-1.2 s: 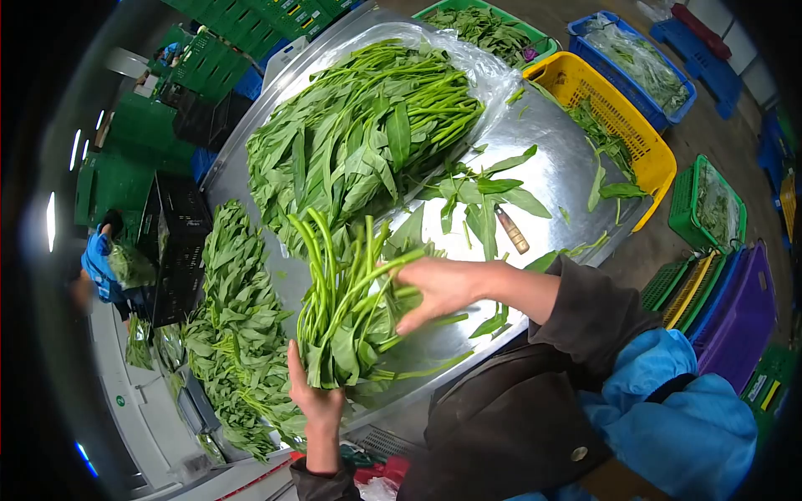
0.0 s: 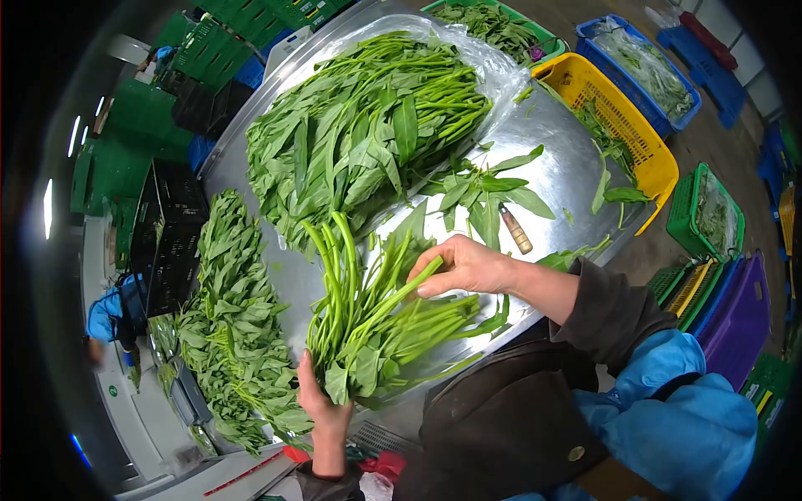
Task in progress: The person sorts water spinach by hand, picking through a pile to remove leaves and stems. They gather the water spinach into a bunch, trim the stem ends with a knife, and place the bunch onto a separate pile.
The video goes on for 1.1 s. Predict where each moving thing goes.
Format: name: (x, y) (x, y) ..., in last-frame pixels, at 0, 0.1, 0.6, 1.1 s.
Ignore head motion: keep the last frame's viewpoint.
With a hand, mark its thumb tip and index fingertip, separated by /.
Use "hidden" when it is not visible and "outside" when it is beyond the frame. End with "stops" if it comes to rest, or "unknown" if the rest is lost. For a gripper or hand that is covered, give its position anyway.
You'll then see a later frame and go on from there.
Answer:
right hand: (418, 291)/(413, 288) (416, 281)/(411, 284) (412, 272)/(405, 286) (429, 275)/(430, 287)

